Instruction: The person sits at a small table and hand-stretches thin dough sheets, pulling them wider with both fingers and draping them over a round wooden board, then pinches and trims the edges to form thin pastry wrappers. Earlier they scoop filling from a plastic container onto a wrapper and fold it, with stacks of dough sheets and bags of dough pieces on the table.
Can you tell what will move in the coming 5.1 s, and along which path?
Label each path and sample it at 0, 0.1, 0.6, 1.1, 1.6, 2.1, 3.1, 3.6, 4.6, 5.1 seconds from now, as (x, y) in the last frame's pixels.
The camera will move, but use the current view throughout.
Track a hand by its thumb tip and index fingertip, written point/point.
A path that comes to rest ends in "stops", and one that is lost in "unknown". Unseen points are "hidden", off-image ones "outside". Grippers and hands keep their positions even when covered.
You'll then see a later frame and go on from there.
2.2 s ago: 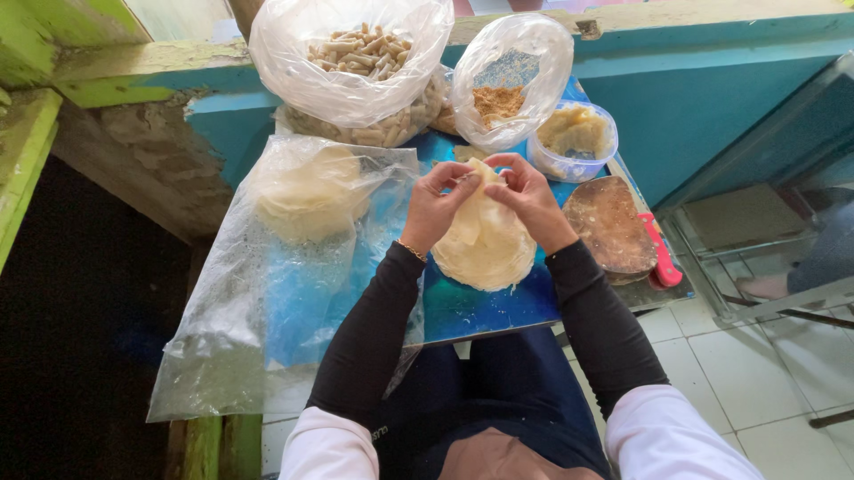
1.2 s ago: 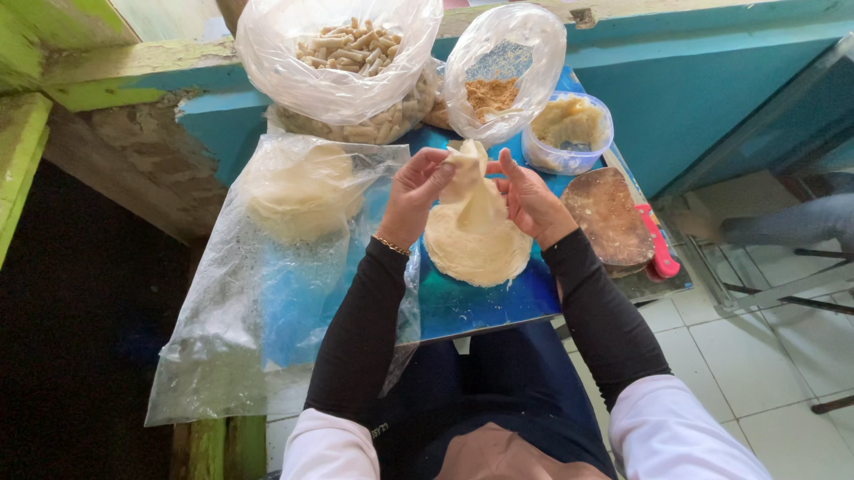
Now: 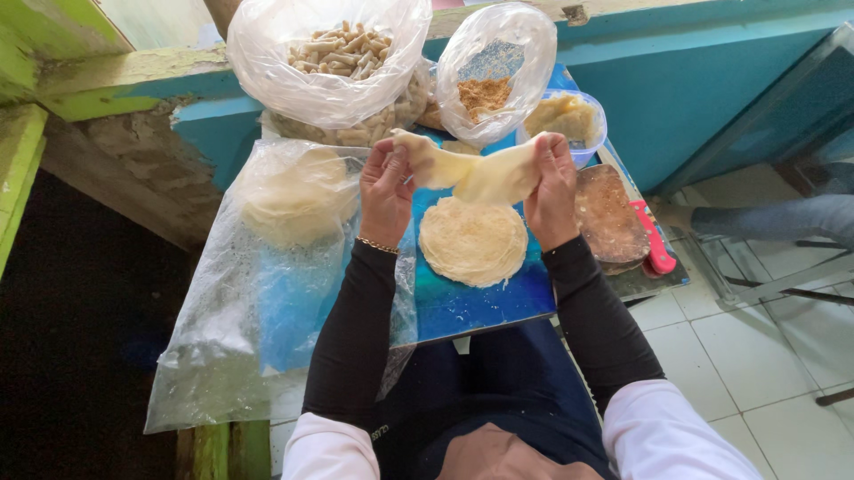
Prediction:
thin round dough wrapper: (504, 175) (525, 171) (566, 229) (615, 254) (598, 224) stops
thin round dough wrapper: (435, 164) (418, 166) (481, 231) (481, 231) (481, 231) (481, 231) (473, 239) (485, 263) (541, 244) (572, 300)
left hand: (397, 150)/(400, 144) (390, 150)/(394, 144) (507, 219)/(497, 173) (573, 230)/(570, 224) (554, 212)/(550, 189) (547, 194)/(551, 182) (466, 216)/(465, 211) (491, 231)/(496, 236) (508, 215)/(519, 198) (510, 258)/(573, 260)
right hand: (545, 140)/(539, 143) (554, 138)/(548, 141) (555, 199)/(550, 206) (626, 222)/(624, 219) (603, 190)/(605, 187) (607, 188)/(615, 183) (501, 241)/(510, 235) (521, 239)/(525, 225) (572, 224)/(569, 218) (603, 258)/(589, 244)

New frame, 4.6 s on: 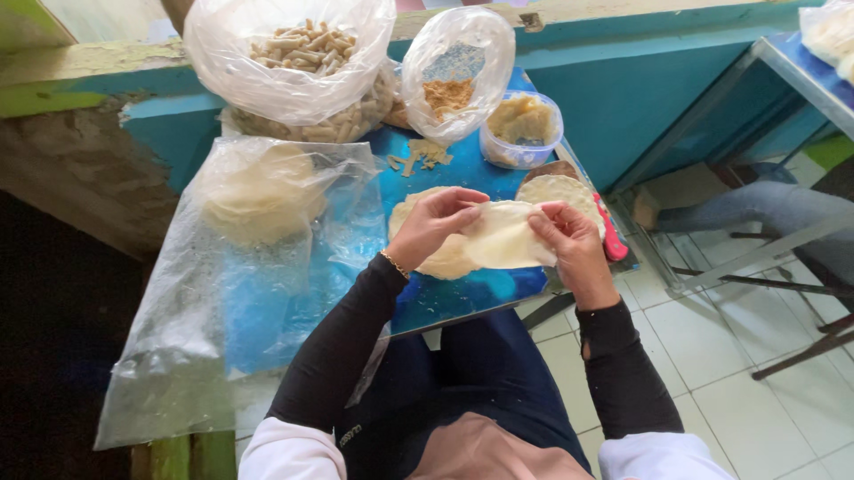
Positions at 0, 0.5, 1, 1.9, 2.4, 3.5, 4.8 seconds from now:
thin round dough wrapper: (507, 235) (536, 284) (537, 313) (497, 337) (522, 306) (556, 215) (515, 288)
left hand: (475, 212)/(484, 196) (477, 253)/(537, 254) (492, 290)/(533, 284) (532, 298)/(559, 290) (520, 268)/(522, 251) (528, 186)/(531, 174) (453, 263)/(516, 251)
right hand: (535, 220)/(532, 214) (564, 250)/(551, 237) (580, 282)/(548, 269) (498, 382)/(496, 360) (526, 334)/(534, 288) (568, 198)/(573, 190) (554, 308)/(563, 288)

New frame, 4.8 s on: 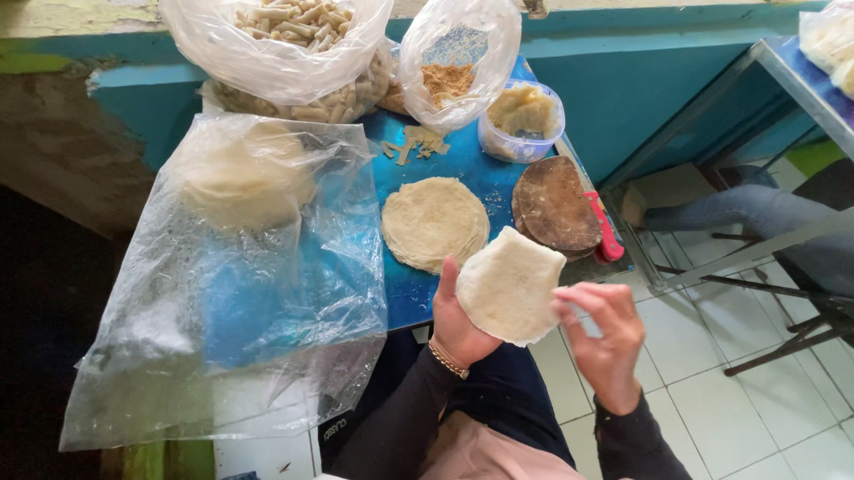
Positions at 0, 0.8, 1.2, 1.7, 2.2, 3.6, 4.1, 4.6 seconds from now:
thin round dough wrapper: (511, 287) (550, 295) (554, 219) (549, 207) (549, 208) (558, 204) stops
left hand: (445, 257)/(511, 246) (497, 275)/(513, 253) (523, 216)/(516, 216) (521, 190)/(514, 185) (524, 198)/(513, 182) (373, 184)/(376, 183) (391, 193)/(383, 191) (399, 220)/(397, 199)
right hand: (548, 307)/(558, 287) (568, 278)/(552, 259) (570, 199)/(564, 193) (568, 180)/(575, 176) (572, 176)/(576, 174) (391, 239)/(401, 234) (407, 219)/(411, 213) (413, 214)/(416, 212)

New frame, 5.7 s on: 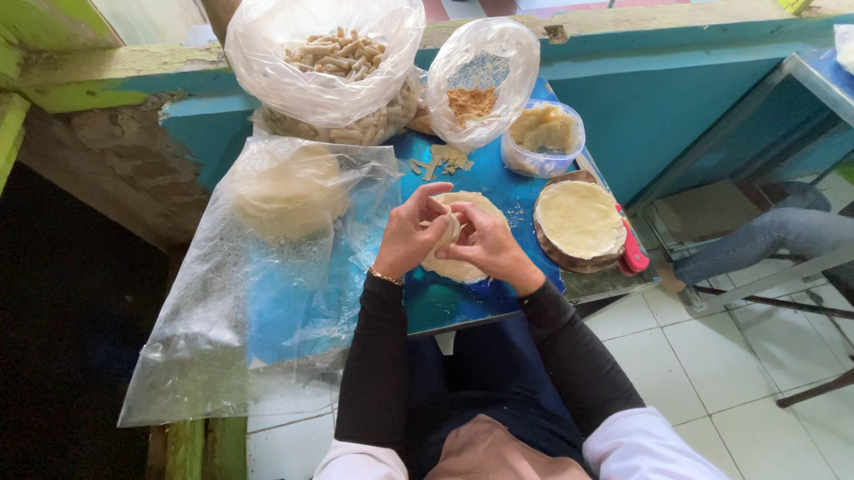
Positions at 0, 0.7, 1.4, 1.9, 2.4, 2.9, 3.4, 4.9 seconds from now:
thin round dough wrapper: (451, 228) (456, 220) (455, 205) (462, 209) (443, 197) (418, 193) (393, 178) (480, 213)
left hand: (447, 217)/(449, 185) (436, 222)/(414, 209) (428, 227)/(411, 216) (453, 197)/(442, 187) (457, 195)/(444, 179) (409, 167)/(404, 165) (375, 152)/(369, 149) (486, 195)/(475, 205)
right hand: (443, 251)/(448, 215) (462, 192)/(462, 198) (445, 174)/(446, 167) (478, 222)/(487, 202) (457, 186)/(461, 170) (465, 230)/(468, 223) (464, 232)/(467, 224) (495, 197)/(491, 194)

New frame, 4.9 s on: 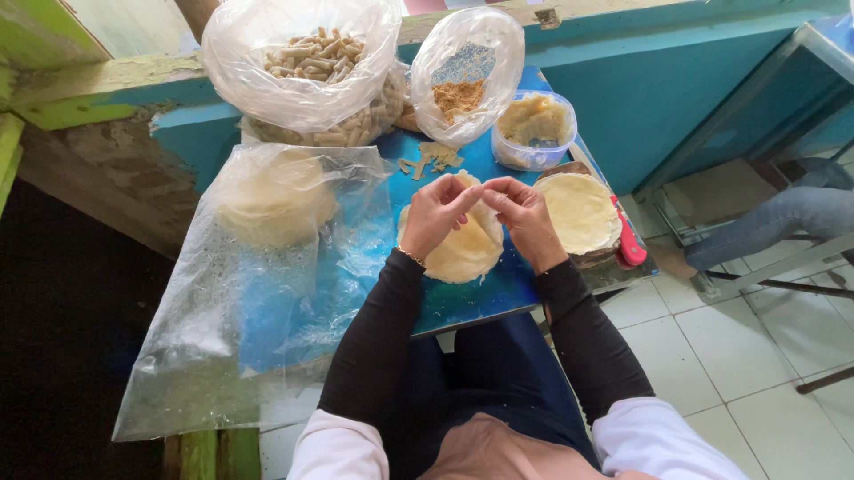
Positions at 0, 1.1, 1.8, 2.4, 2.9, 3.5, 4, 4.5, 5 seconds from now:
thin round dough wrapper: (474, 209) (480, 212) (475, 198) (479, 208) (480, 222) (485, 216) (469, 191) (482, 219) (486, 199)
left hand: (478, 191)/(469, 201) (464, 198)/(462, 201) (461, 178)/(458, 173) (470, 188)/(462, 184) (474, 187)/(477, 186) (477, 185)/(476, 190) (473, 183)/(473, 178) (484, 184)/(474, 187) (435, 159)/(434, 171)
right hand: (490, 192)/(485, 189) (497, 192)/(497, 193) (502, 180)/(500, 175) (490, 180)/(487, 180) (494, 185)/(489, 179) (488, 189)/(491, 185) (494, 183)/(490, 172) (492, 181)/(490, 188) (510, 173)/(511, 184)

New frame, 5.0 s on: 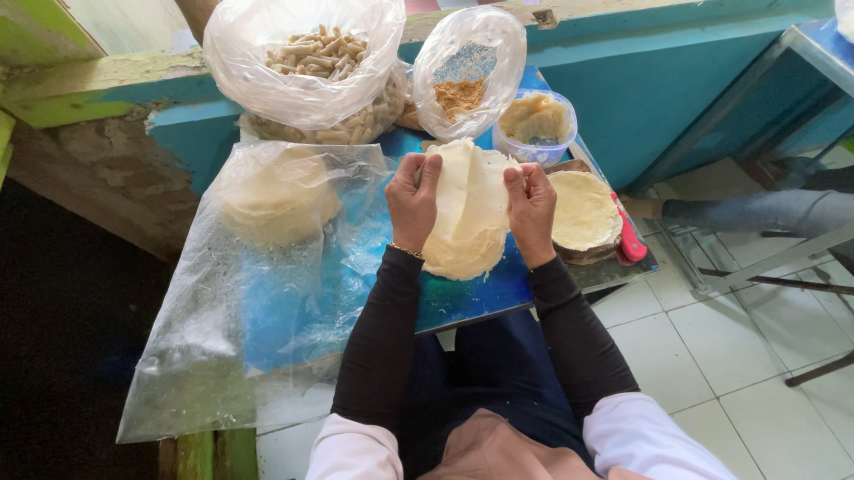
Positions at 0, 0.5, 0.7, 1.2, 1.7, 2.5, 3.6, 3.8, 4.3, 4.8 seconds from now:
thin round dough wrapper: (486, 197) (474, 216) (467, 216) (487, 215) (502, 195) (572, 184) (573, 205) (574, 204) (573, 204) (570, 197)
thin round dough wrapper: (451, 195) (455, 213) (449, 213) (460, 214) (437, 196) (409, 180) (405, 186) stops
left hand: (436, 157)/(434, 170) (457, 172)/(462, 169) (448, 169)/(453, 165) (471, 186)/(468, 196) (429, 162)/(430, 173) (400, 152)/(406, 155) stops
right hand: (510, 171)/(510, 182) (494, 183)/(485, 181) (492, 185)/(482, 188) (496, 183)/(494, 181) (513, 172)/(521, 172) (587, 131)/(593, 134) (594, 168)/(598, 177) (593, 167)/(599, 172) (601, 192)/(613, 175) (547, 238)/(544, 228)

